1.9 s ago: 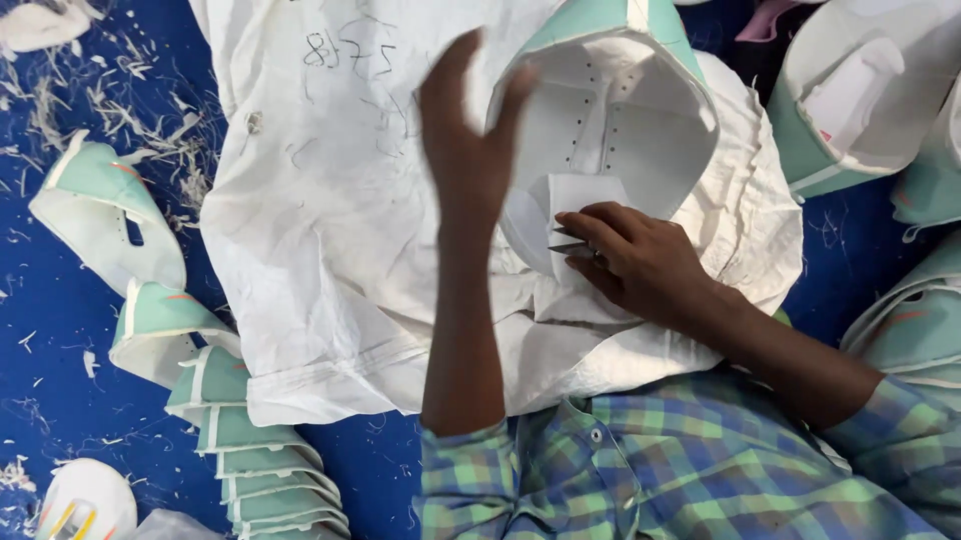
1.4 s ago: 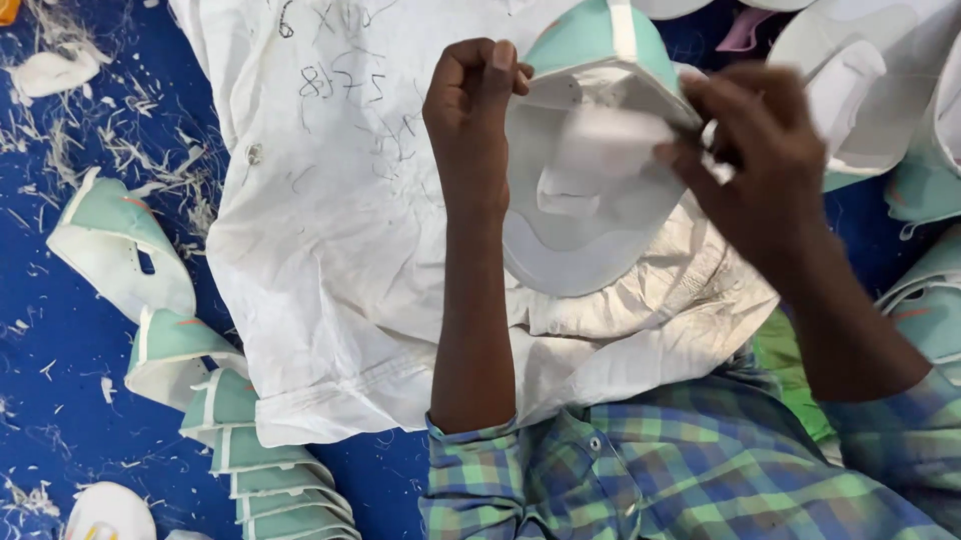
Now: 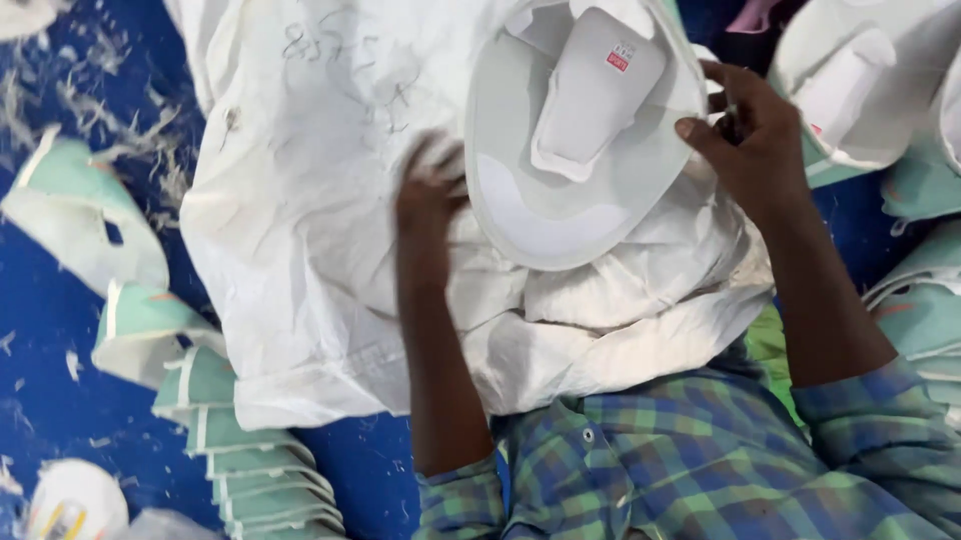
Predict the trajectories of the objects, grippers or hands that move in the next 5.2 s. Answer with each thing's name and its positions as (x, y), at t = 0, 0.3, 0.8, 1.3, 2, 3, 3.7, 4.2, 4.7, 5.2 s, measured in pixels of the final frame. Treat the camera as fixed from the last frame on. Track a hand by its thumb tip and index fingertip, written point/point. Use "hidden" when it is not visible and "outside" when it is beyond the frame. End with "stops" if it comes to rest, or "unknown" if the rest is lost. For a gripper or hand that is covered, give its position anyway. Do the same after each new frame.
small metal thread snips: (731, 126) (722, 115) (713, 115) (694, 153) (673, 197) (730, 126) (633, 176) (630, 184) (543, 229) (606, 201)
mint and white shoe upper: (583, 120) (560, 139) (559, 144) (572, 153) (591, 134) (531, 78) (525, 168) (530, 173) (568, 194) (516, 198)
left hand: (442, 178)/(420, 143) (429, 200)/(487, 156) (436, 205)/(490, 156) (485, 167)/(559, 127) (522, 218)/(508, 210) (544, 206)/(519, 159) (500, 254)/(483, 222) (460, 206)/(455, 203) (491, 235)/(485, 236) (514, 216)/(512, 215)
right hand: (680, 125)/(699, 68) (669, 117)/(688, 65) (661, 123)/(688, 72) (645, 201)/(651, 175) (622, 196)/(646, 169) (686, 133)/(676, 100) (581, 194)/(599, 147) (594, 213)/(599, 151) (549, 239)/(551, 215) (587, 226)/(591, 190)

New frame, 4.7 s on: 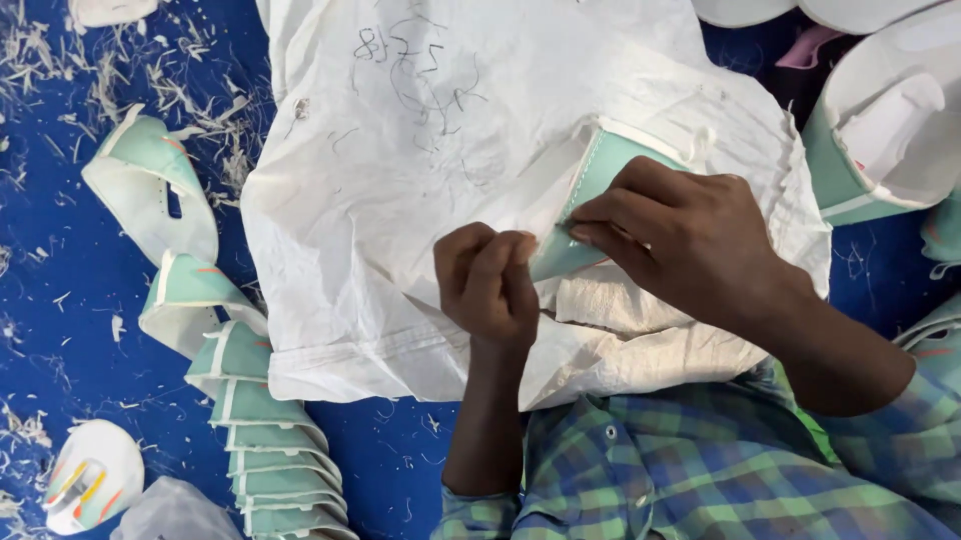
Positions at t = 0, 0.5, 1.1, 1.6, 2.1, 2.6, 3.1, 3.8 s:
small metal thread snips: (578, 229) (646, 206) (643, 222) (635, 233) (691, 185) (780, 174) (690, 168) hidden
mint and white shoe upper: (608, 195) (550, 196) (559, 195) (585, 186) (579, 207) (473, 163) (456, 175) (871, 128)
left hand: (525, 232)/(518, 232) (549, 214)/(547, 212) (598, 231)/(592, 227) (599, 230)/(593, 230) (403, 223)/(347, 209) (481, 230)/(457, 180) (313, 239)/(320, 186) (404, 169)/(420, 146)
right hand: (583, 240)/(588, 216) (624, 229)/(631, 193) (618, 236)/(628, 202) (617, 252)/(625, 219) (664, 203)/(678, 173) (762, 150)/(747, 115) (707, 134)/(665, 105) (773, 156)/(777, 116)

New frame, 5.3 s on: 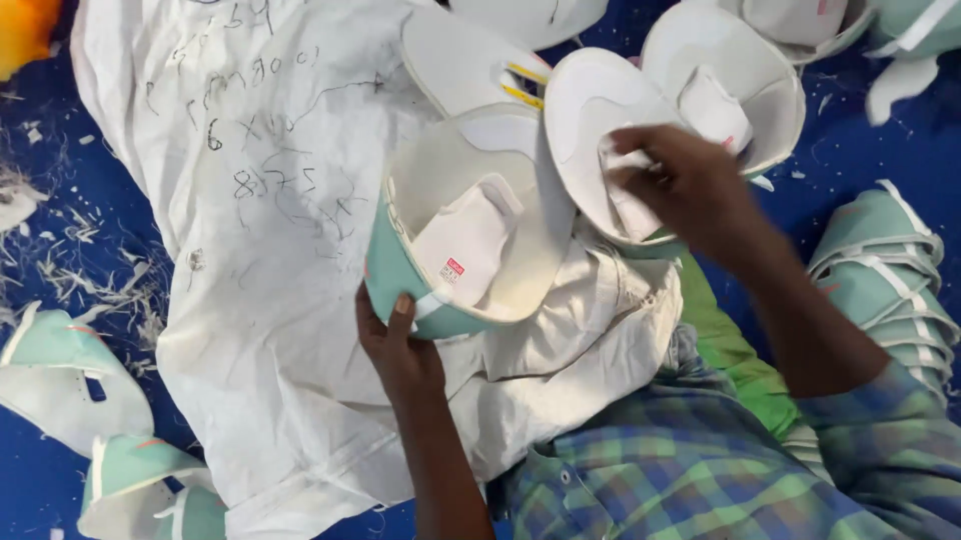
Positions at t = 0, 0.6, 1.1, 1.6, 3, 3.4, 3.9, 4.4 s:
small metal thread snips: hidden hidden hidden hidden (508, 224) (522, 199) (538, 171) (570, 172)
mint and white shoe upper: (468, 225) (519, 270) (650, 228) (705, 220) stops
mint and white shoe upper: (529, 15) outside outside (307, 239) (361, 280) (375, 270) (462, 209) (451, 203)
mint and white shoe upper: hidden hidden outside (553, 128) (547, 165) stops
left hand: (407, 299)/(375, 268) (495, 347)/(445, 300) (613, 317)/(561, 229) (417, 282)/(382, 266) (394, 351)/(331, 333) (354, 352)/(355, 322) (450, 233)/(407, 217) (470, 203)/(456, 202)
right hand: (608, 189)/(607, 152) outside outside (403, 170)/(421, 151) (505, 237)/(486, 211) (614, 133)/(623, 135) (536, 182)/(536, 153) (533, 199)/(543, 151)

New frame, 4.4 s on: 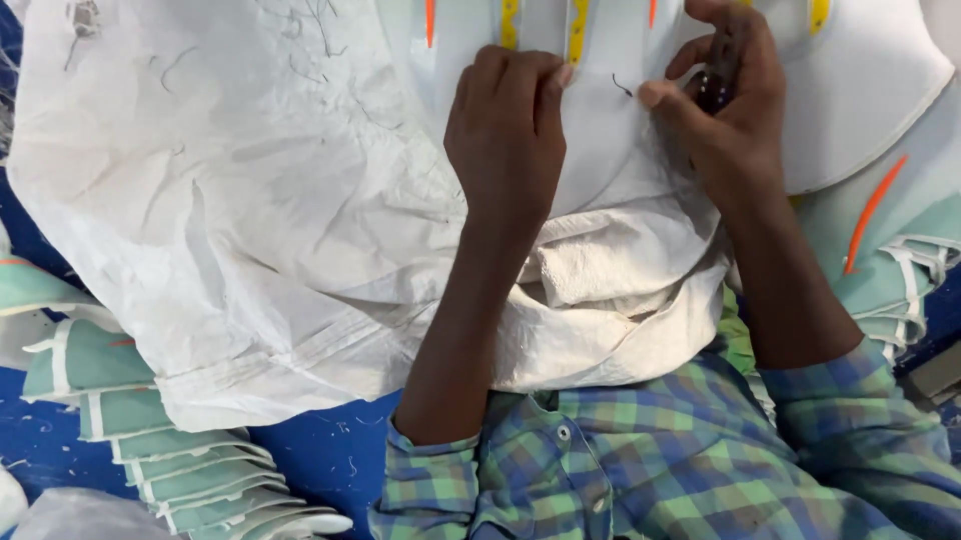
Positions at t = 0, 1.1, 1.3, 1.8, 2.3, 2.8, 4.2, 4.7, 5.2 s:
small metal thread snips: (716, 75) (606, 81) (590, 79) (578, 79) (712, 41) (694, 96) (761, 85) (628, 129) (589, 135)
mint and white shoe upper: (556, 67) (548, 76) (545, 80) (563, 71) (526, 34) (568, 30) (582, 85) (577, 82) (572, 91)
left hand: (576, 75)/(559, 67) (542, 95)/(532, 95) (515, 80)/(499, 60) (544, 86)/(539, 85) (308, 155)/(261, 148) (643, 181)/(532, 66) (567, 156)/(561, 123) (540, 127)/(531, 127) (545, 134)/(537, 131)
right hand: (646, 96)/(692, 29) (600, 92)/(616, 75) (591, 100)/(610, 74) (582, 90)/(593, 76) (630, 40)/outside (631, 123)/(666, 33) (693, 85)/(743, 10) (612, 145)/(623, 92) (599, 149)/(613, 131)

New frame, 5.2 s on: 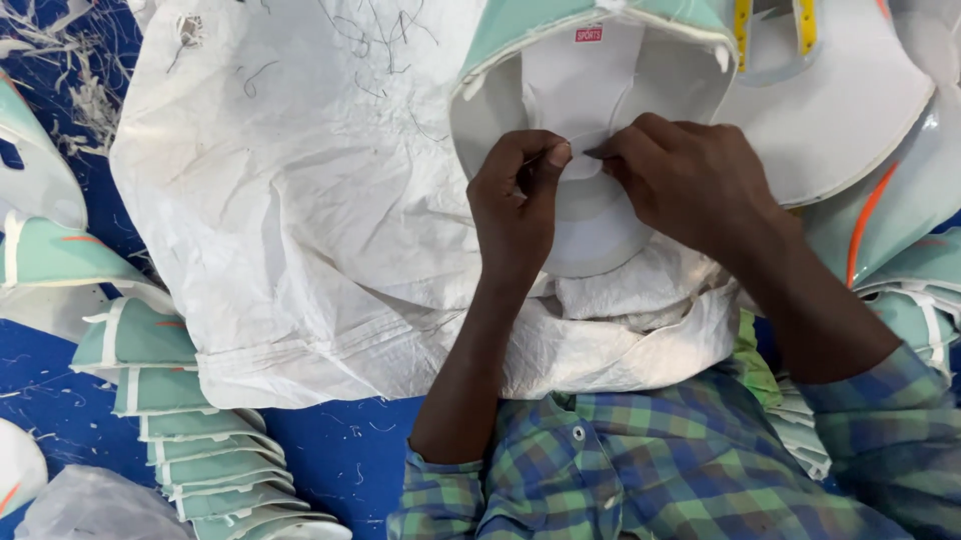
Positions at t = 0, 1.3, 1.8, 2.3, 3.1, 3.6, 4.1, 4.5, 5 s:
small metal thread snips: (604, 153) (733, 146) (744, 144) (705, 151) hidden hidden hidden (769, 122) (651, 153)
mint and white shoe upper: (589, 112) (605, 104) (609, 95) (596, 94) (557, 88) (561, 85) (553, 101) (538, 111) (553, 101)
left hand: (563, 148)/(557, 146) (442, 205)/(380, 145) (526, 161)/(517, 132) (511, 157)/(478, 116) (642, 98)/(609, 104) (580, 136)/(545, 123) (565, 187)/(420, 95) (593, 144)/(587, 137) (587, 166)/(580, 156)
right hand: (613, 166)/(625, 149) (679, 156)/(772, 64) (672, 123)/(723, 60) (642, 137)/(666, 132) (644, 142)/(720, 80) (616, 130)/(696, 44) (624, 124)/(695, 35) (712, 143)/(755, 78) (637, 169)/(649, 124)

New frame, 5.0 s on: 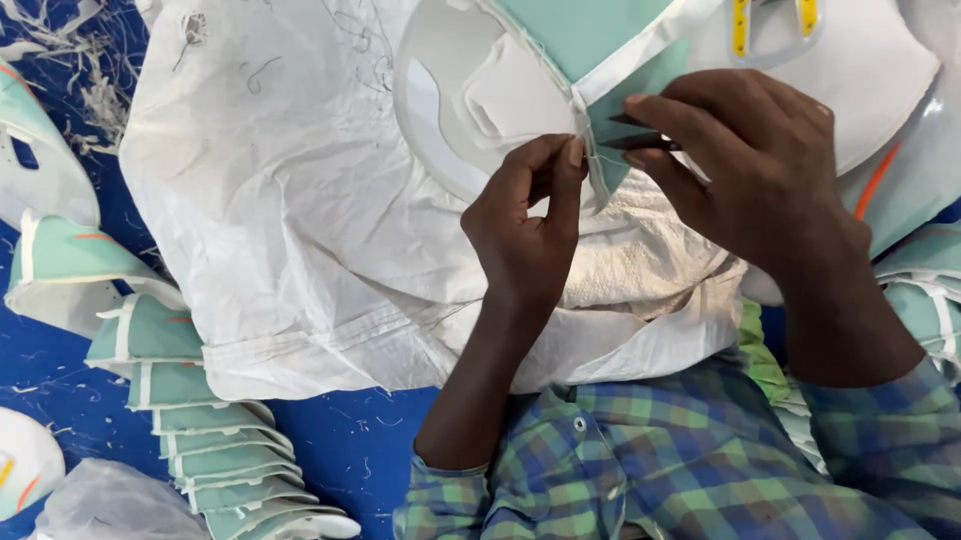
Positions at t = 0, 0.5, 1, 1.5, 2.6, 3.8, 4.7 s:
small metal thread snips: (643, 135) (640, 133) (650, 104) (731, 93) (617, 178) hidden (773, 121)
mint and white shoe upper: (541, 83) (542, 94) (531, 87) (564, 91) (555, 105) (555, 124) (601, 167)
left hand: (577, 149)/(570, 139) (616, 172)/(617, 157) (350, 179)/(285, 175) (622, 167)/(586, 176) (595, 214)/(601, 194) (619, 212)/(625, 150) (476, 254)/(493, 182)
right hand: (629, 152)/(639, 104) (637, 139)/(652, 113) (646, 126)/(656, 78) (669, 98)/(725, 23) (617, 200)/(618, 158) (654, 192)/(711, 95) (708, 104)/(731, 62)

